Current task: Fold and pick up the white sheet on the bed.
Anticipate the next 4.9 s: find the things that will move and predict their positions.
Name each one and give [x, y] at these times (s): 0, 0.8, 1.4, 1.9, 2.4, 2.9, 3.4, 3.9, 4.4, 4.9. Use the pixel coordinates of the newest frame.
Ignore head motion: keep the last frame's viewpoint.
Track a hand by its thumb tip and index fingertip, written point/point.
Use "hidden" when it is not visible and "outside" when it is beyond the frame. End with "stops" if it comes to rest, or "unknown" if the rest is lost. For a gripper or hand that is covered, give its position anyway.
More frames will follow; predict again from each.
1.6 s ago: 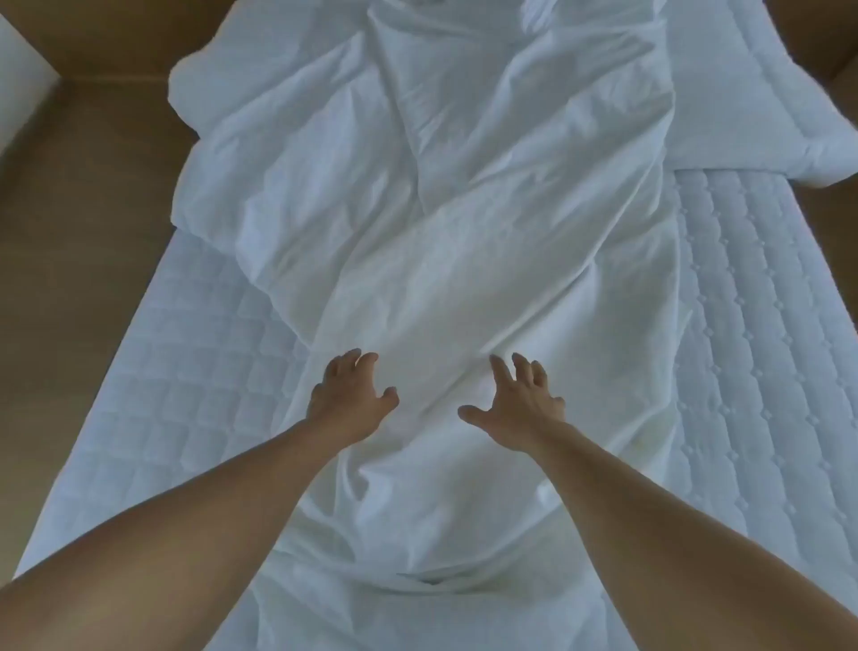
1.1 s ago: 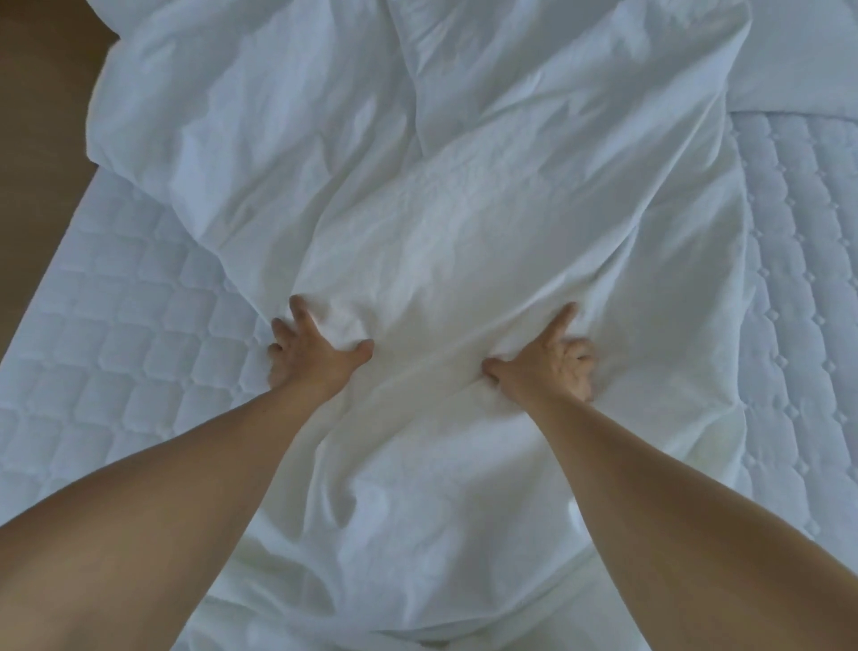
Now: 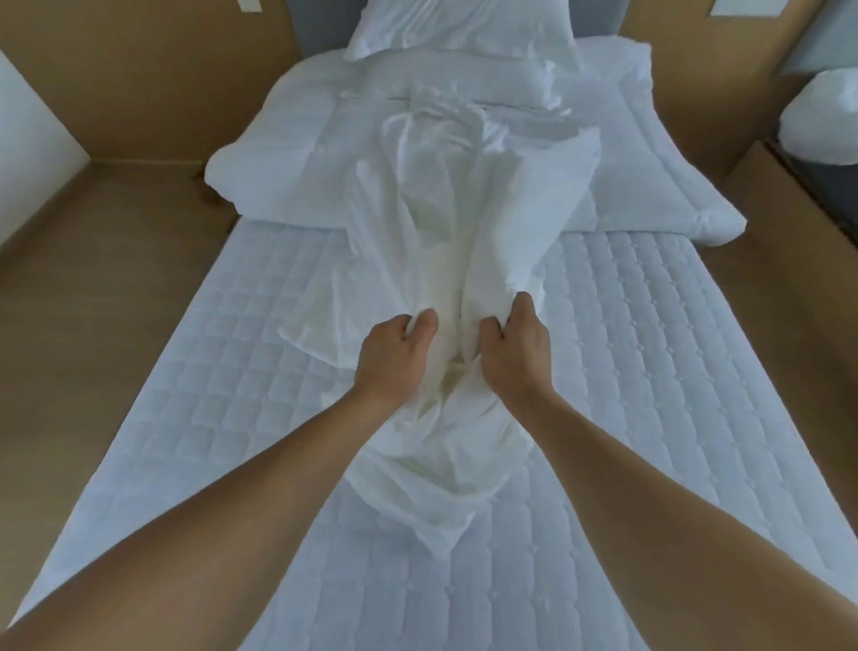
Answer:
white sheet: [456, 309] [428, 382] [440, 346] [427, 338] [446, 304] [424, 389] [413, 433] [422, 415] [431, 384] [430, 360]
left hand: [429, 311]/[406, 351] [405, 484]/[393, 444] [380, 397]/[346, 379] [366, 343]/[304, 349] [428, 253]/[423, 250] [388, 384]/[387, 407] [348, 515]/[269, 493] [405, 521]/[386, 476] [394, 382]/[342, 360] [376, 361]/[311, 345]
right hand: [494, 318]/[500, 321] [452, 517]/[448, 453] [457, 392]/[487, 373] [450, 355]/[518, 331] [461, 252]/[480, 238] [441, 403]/[462, 402] [449, 538]/[506, 484] [420, 520]/[446, 473] [435, 383]/[491, 346] [458, 374]/[521, 336]

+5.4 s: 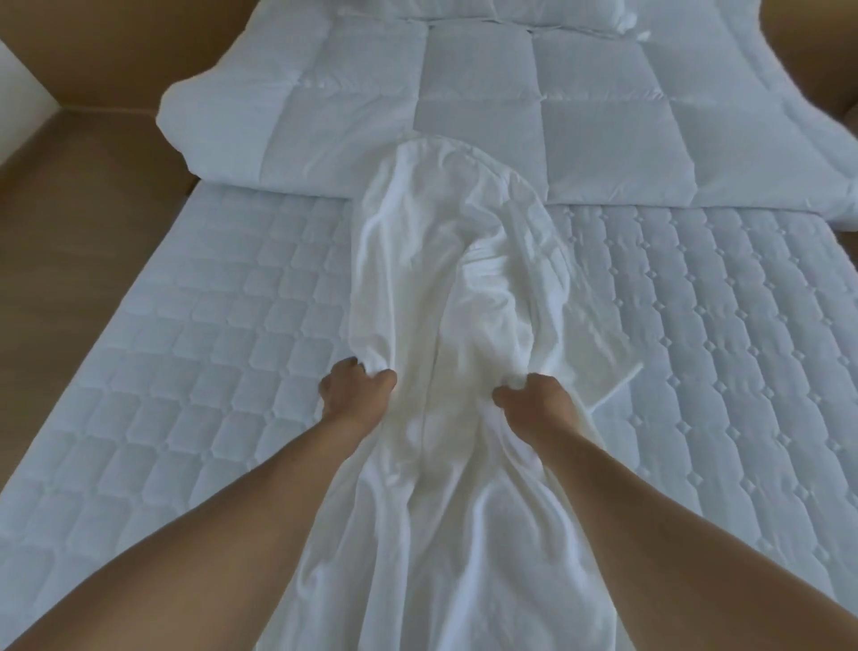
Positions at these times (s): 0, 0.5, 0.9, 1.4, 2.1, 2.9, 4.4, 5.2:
white sheet: [456, 403] [417, 640] outside outside [420, 637] [411, 600] outside [456, 621]
left hand: [384, 380]/[378, 396] [376, 375]/[348, 357] outside outside/[295, 626] [350, 503]/[314, 475] [329, 379]/[332, 375] outside/[267, 647] [403, 573]/[381, 487]
right hand: [498, 391]/[512, 400] [487, 431]/[534, 325] outside outside [418, 508]/[469, 449] [424, 388]/[439, 367] outside/[497, 547] [483, 621]/[516, 484]

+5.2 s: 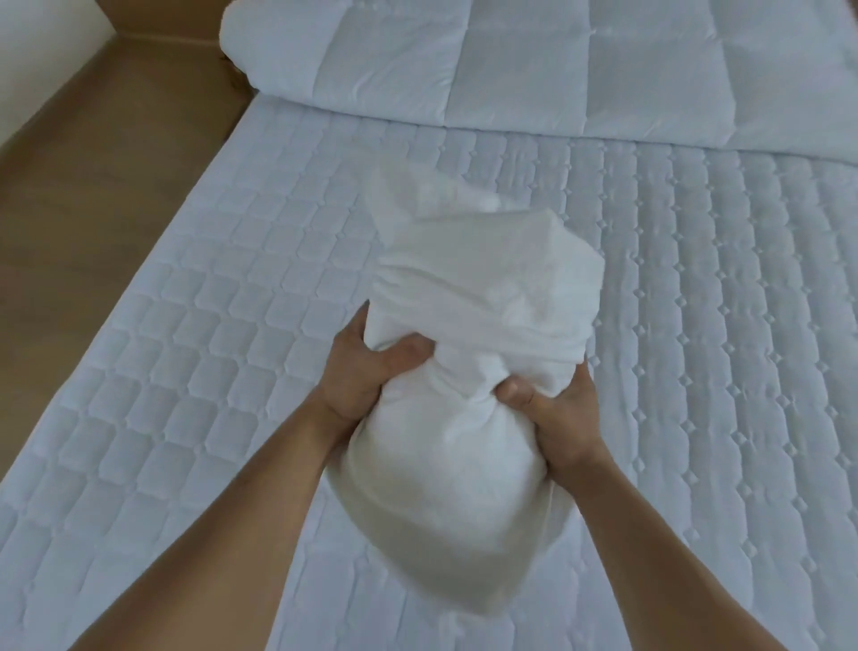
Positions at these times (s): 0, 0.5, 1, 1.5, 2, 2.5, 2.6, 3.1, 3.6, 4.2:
white sheet: [469, 396] [494, 467] [463, 466] [475, 460] [473, 481] [492, 530] [485, 537] [477, 520] [478, 512] [470, 531]
left hand: [434, 343]/[417, 310] [489, 383]/[477, 408] [482, 440]/[434, 399] [408, 416]/[359, 404] [422, 385]/[390, 340] [495, 424]/[475, 381] [490, 421]/[470, 382] [475, 413]/[446, 357] [468, 442]/[425, 376] [456, 488]/[420, 392]
right hand: [491, 388]/[525, 331] [495, 482]/[573, 374] [433, 429]/[466, 345] [456, 402]/[478, 329] [505, 437]/[510, 374] [546, 491]/[610, 428] [502, 482]/[580, 399] [491, 459]/[548, 386] [494, 445]/[550, 404] [509, 503]/[558, 413]

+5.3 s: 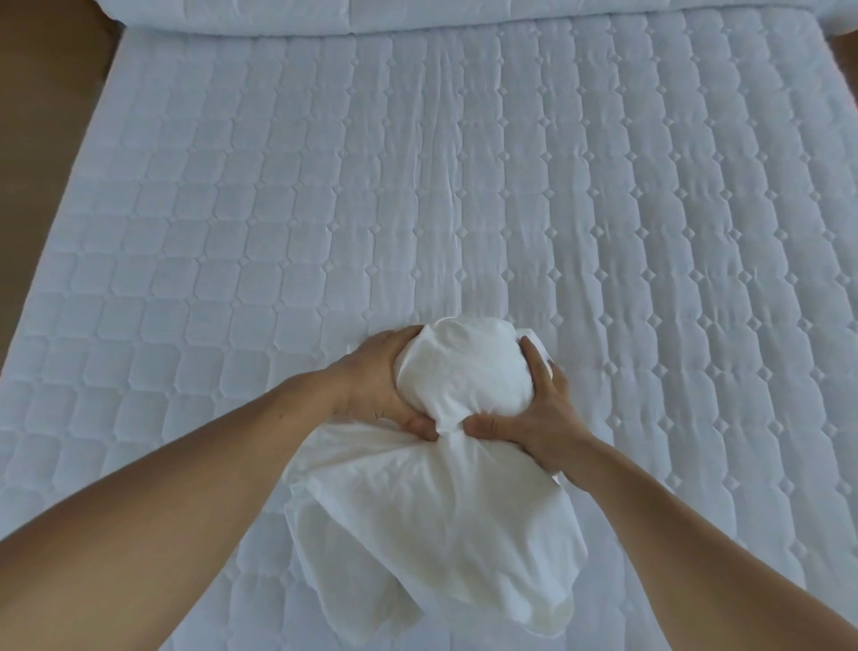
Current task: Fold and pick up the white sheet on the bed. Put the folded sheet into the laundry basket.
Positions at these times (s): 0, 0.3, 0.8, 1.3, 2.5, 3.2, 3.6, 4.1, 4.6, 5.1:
white sheet: [442, 477] [443, 489] [436, 501] [347, 538] hidden hidden hidden hidden hidden hidden
left hand: [443, 440]/[439, 334] [428, 448]/[404, 351] [417, 480]/[388, 355] [307, 527]/[256, 347] unknown
right hand: [462, 429]/[518, 337] [453, 439]/[512, 341] [450, 470]/[505, 354] [360, 502]/[419, 317] unknown

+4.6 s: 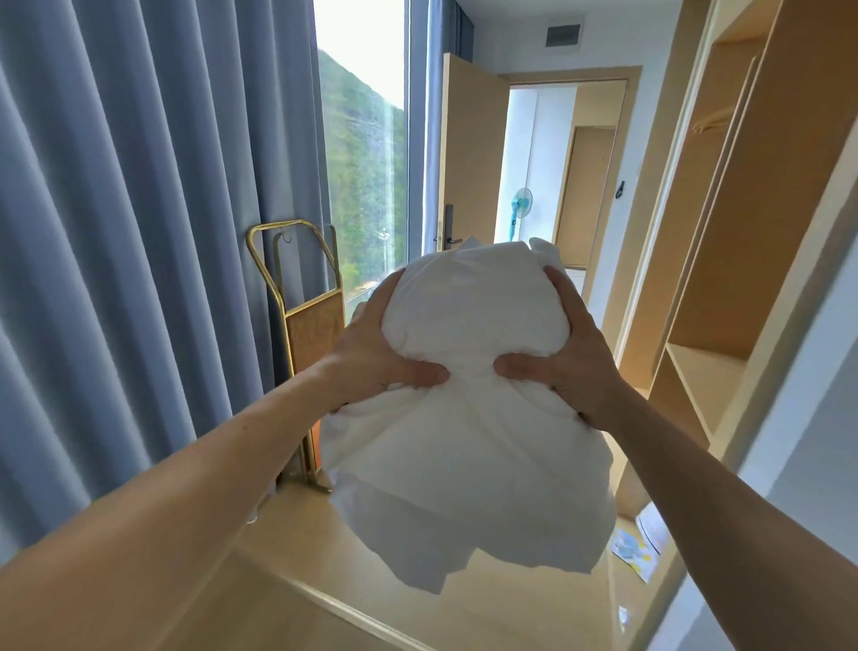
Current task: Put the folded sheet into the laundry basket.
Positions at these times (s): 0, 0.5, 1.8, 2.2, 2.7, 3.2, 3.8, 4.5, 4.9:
white sheet: [472, 409] [465, 305] [530, 239] [547, 231] [541, 222] [544, 219] [545, 215] [552, 216] [548, 223]
left hand: [450, 369]/[409, 264] [451, 281]/[438, 227] [523, 226]/[519, 202] [542, 220]/[536, 200] [536, 212]/[531, 196] [540, 209]/[537, 196] [542, 207]/[539, 195] [549, 212]/[548, 200] [545, 218]/[543, 208]
right hand: [494, 358]/[537, 263] [475, 272]/[503, 224] [536, 225]/[552, 201] [553, 217]/[566, 198] [546, 212]/[556, 195] [548, 209]/[559, 194] [549, 207]/[558, 194] [555, 209]/[566, 199] [552, 215]/[560, 207]

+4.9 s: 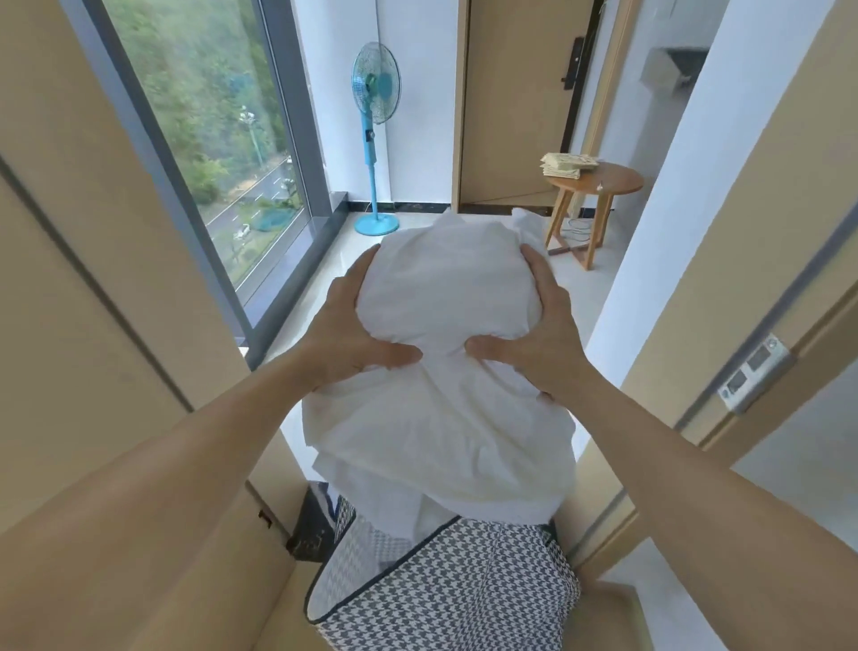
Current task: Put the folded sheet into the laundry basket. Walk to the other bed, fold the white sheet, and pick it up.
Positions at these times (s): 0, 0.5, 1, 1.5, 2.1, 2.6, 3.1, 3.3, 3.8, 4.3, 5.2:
white sheet: [445, 376] [405, 413] [480, 524] [480, 594] outside [442, 647] [443, 648] [443, 648] [443, 648] [443, 648] hidden
houndstooth fabric laundry basket: [442, 580] [442, 580] [442, 580] [442, 580] outside [459, 648] [452, 635] [440, 639] [436, 637] outside hidden
left hand: [418, 359]/[389, 245] [382, 386]/[375, 326] [453, 485]/[446, 432] [428, 545]/[417, 511] [340, 586]/[346, 604] [331, 588]/[336, 610] [354, 560]/[351, 573] [327, 563]/[326, 574] [305, 633]/[292, 618] outside/[286, 622] unknown
right hand: [469, 345]/[522, 242] [408, 383]/[448, 336] [481, 482]/[509, 440] [477, 542]/[482, 499] [426, 617]/[432, 574] [462, 636]/[464, 624] [520, 601]/[540, 592] [547, 579]/[547, 592] [556, 650]/[564, 601] outside/[454, 596] unknown

